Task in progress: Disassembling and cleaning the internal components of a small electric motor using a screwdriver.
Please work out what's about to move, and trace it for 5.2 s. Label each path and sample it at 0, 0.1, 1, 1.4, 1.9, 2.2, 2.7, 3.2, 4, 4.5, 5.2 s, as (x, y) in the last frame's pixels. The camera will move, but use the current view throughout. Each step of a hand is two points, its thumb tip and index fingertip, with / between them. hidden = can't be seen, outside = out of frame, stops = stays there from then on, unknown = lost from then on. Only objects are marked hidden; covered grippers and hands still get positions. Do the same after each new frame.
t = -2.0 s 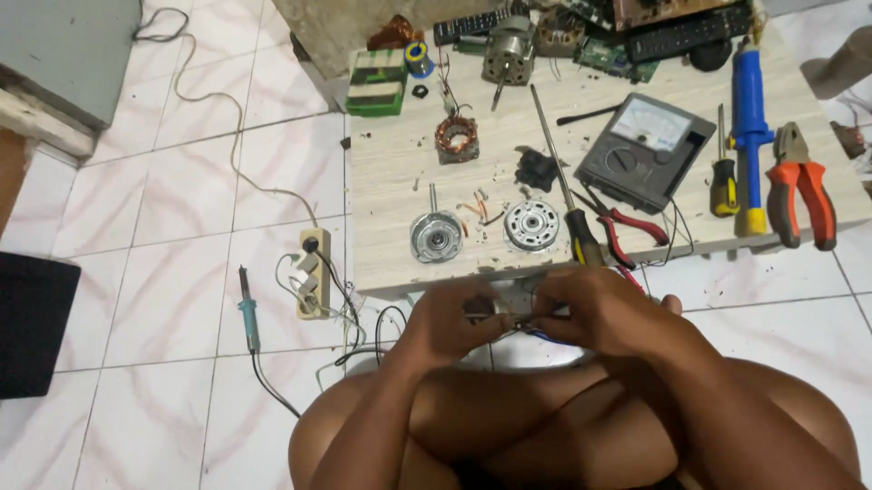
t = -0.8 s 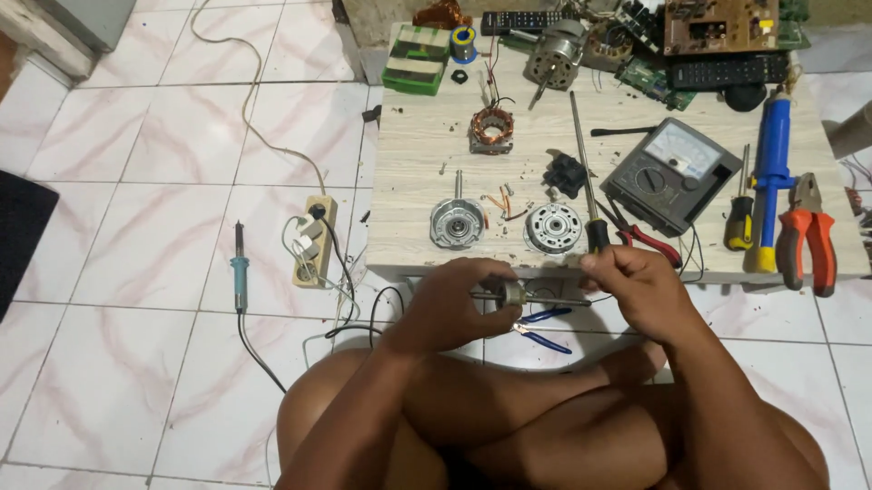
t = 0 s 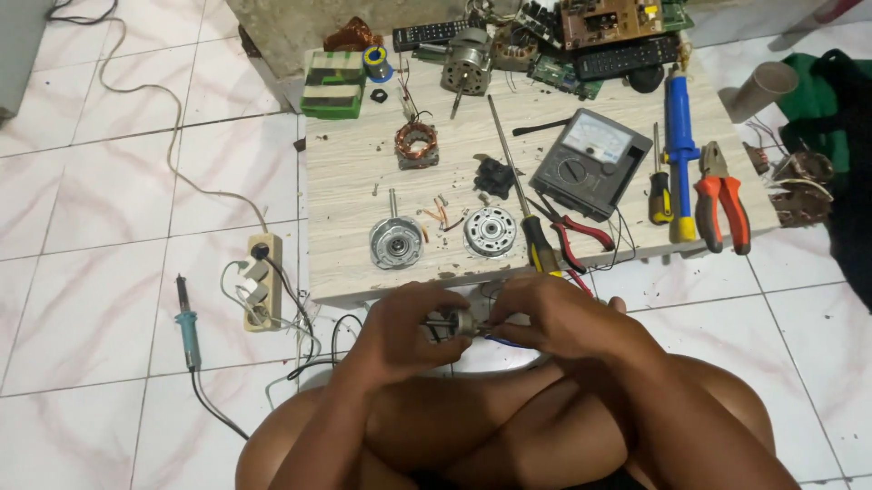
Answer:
metal rotor with shaft: (463, 324) (463, 322) (465, 322) (466, 328) (461, 335) (462, 337) (438, 334) (435, 325) (406, 286) (396, 274) (385, 263)
small yellow washer: hidden hidden hidden hidden hidden hidden hidden hidden (415, 282) (407, 271) (402, 268)
left hand: (465, 341)/(465, 299) (467, 339)/(462, 301) (468, 321)/(450, 309) (459, 355)/(450, 332) (457, 355)/(447, 333) (453, 345)/(444, 335) (452, 344)/(435, 330) (435, 341)/(432, 307) (410, 302)/(398, 271) (397, 287)/(384, 260) (388, 281)/(377, 257)
right hand: (499, 330)/(496, 330) (500, 334)/(500, 334) (490, 331)/(501, 321) (503, 344)/(494, 341) (505, 358)/(507, 350) (506, 353)/(506, 339) (482, 350)/(485, 330) (487, 334)/(479, 305) (852, 210)/(821, 212) (646, 282)/(676, 243) (668, 237)/(653, 238)

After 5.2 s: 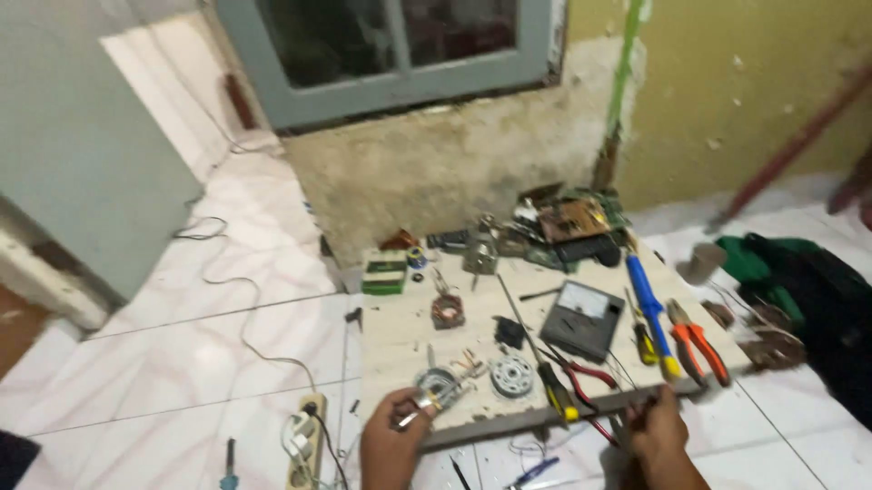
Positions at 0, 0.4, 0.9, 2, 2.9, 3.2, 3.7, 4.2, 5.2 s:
metal rotor with shaft: (426, 403) (432, 406) (444, 420) (506, 432) (500, 440) (495, 444) (512, 445) (498, 446) (504, 450)
small yellow washer: (440, 405) (438, 403) (443, 414) (501, 427) (496, 433) (490, 438) (504, 441) (491, 443) (496, 447)
left hand: (429, 417)/(420, 398) (426, 416)/(423, 401) (438, 433)/(434, 412) (464, 417)/(447, 396) (467, 423)/(443, 404) (463, 422)/(439, 405) (476, 430)/(448, 388) (465, 428)/(440, 403) (463, 419)/(435, 397)
right hand: (669, 388)/(658, 391) (649, 385)/(637, 399) (600, 407)/(591, 407) (497, 451)/(515, 416) (501, 455)/(508, 421) (497, 460)/(503, 433) (523, 429)/(512, 452) (503, 462)/(500, 440) (499, 474)/(509, 439)

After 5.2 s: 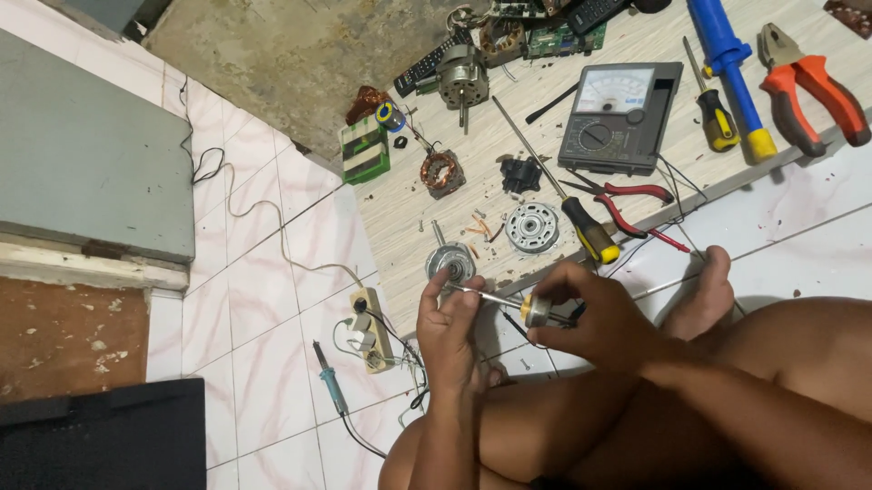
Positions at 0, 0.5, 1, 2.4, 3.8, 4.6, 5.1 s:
metal rotor with shaft: (535, 309) (532, 307) (532, 308) (581, 264) (542, 309) (547, 301) (550, 300)
small yellow washer: (526, 308) (524, 305) (523, 306) (570, 259) (528, 307) (489, 303) (477, 301)
left hand: (478, 293)/(447, 272) (472, 291)/(442, 280) (462, 288)/(436, 282) (476, 270)/(448, 252) (538, 328)/(475, 265) (497, 320)/(433, 265) (479, 317)/(426, 272)
right hand: (533, 335)/(541, 294) (538, 332)/(538, 293) (534, 330)/(538, 294) (571, 274)/(588, 250) (545, 340)/(542, 294) (553, 326)/(549, 290) (556, 308)/(550, 289)

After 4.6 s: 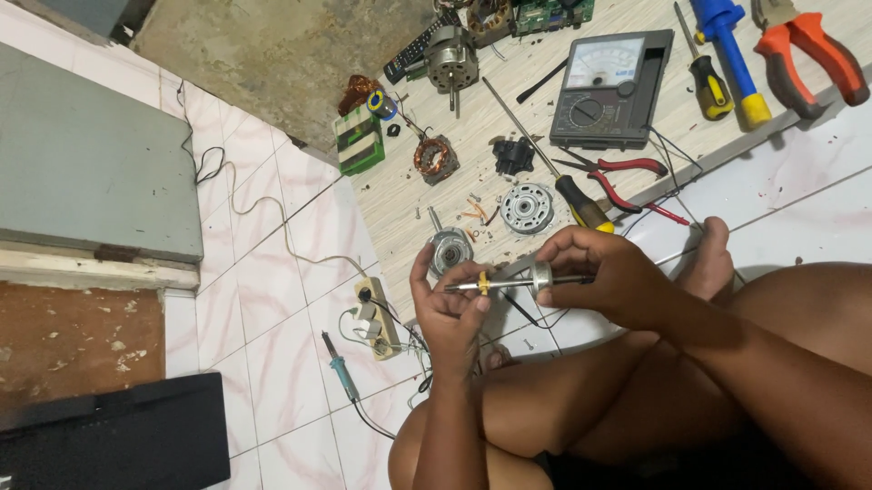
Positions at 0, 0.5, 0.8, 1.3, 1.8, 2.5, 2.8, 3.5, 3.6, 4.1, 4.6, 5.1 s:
metal rotor with shaft: (541, 279) (544, 277) (550, 268) (574, 233) (537, 268) (526, 278) (521, 282) (520, 282) (523, 280) (495, 281) (405, 283) (411, 272)
small yellow washer: (484, 283) (472, 282) (437, 276) (476, 233) (485, 212) stops
left hand: (491, 299)/(426, 248) (474, 298)/(421, 256) (442, 282)/(401, 256) (469, 247)/(424, 232) (495, 286)/(466, 257) (525, 294)/(500, 252) (508, 292)/(503, 253) (515, 299)/(493, 253) (527, 303)/(482, 253) (509, 297)/(459, 256) (407, 280)/(385, 257) (418, 271)/(391, 266)
right hand: (548, 303)/(543, 267) (550, 286)/(545, 267) (556, 269)/(549, 261) (573, 221)/(577, 232) (544, 292)/(539, 249) (535, 306)/(546, 262) (532, 308)/(538, 262) (534, 309)/(532, 257) (538, 303)/(532, 254) (533, 304)/(524, 266) (541, 317)/(528, 273) (574, 355)/(571, 324)

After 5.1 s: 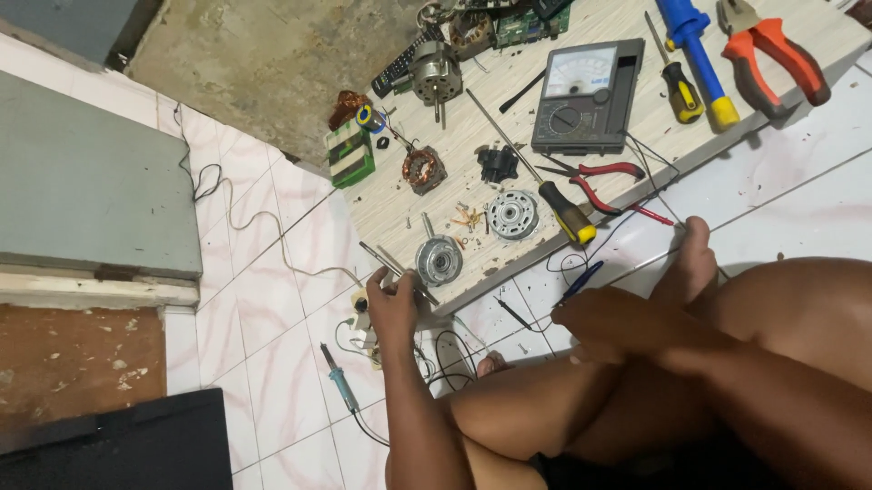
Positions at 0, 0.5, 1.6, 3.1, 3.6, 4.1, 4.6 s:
metal rotor with shaft: (403, 276) (408, 279) (410, 265) (411, 256) stops
left hand: (410, 275)/(384, 271) (408, 274)/(383, 270) (401, 269)/(387, 270) (413, 293)/(393, 299) (412, 281)/(391, 282) (410, 282)/(402, 271) (406, 296)/(388, 271)
right hand: (566, 351)/(562, 321) (585, 347)/(575, 314) (560, 316)/(544, 265) (542, 316)/(533, 243) (547, 313)/(542, 232) (542, 360)/(568, 272) unknown

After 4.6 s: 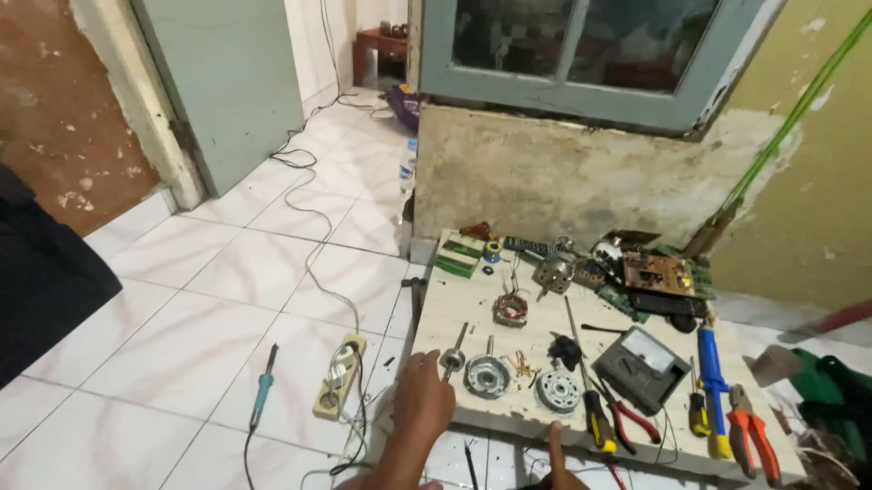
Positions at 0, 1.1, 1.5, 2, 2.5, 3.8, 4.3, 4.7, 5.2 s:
metal rotor with shaft: (452, 359) (452, 359) (452, 359) (458, 363) (462, 343) (452, 335) (445, 324) (456, 330) (488, 332)
silver motor end cap with pin: (486, 376) (486, 376) (486, 376) (490, 367) (488, 347) (479, 343) (473, 333) (482, 345) (514, 337)
perforated silver motor end cap: (557, 389) (557, 389) (528, 377) (512, 358) (516, 345) (532, 355) stops
assembled metal electric motor: (555, 272) (555, 272) (555, 272) (555, 272) (555, 272) (543, 276) (564, 271) (572, 309) (590, 398)
black plastic gear housing: (564, 351) (564, 351) (564, 351) (564, 351) (517, 323) (555, 331) stops
left hand: (436, 390)/(435, 360) (518, 427)/(504, 397) (519, 422)/(508, 395) (489, 392)/(478, 354) (479, 370)/(479, 343) (493, 368)/(459, 332) (489, 350)/(455, 320) (496, 350)/(467, 320) (592, 436)/(563, 377)

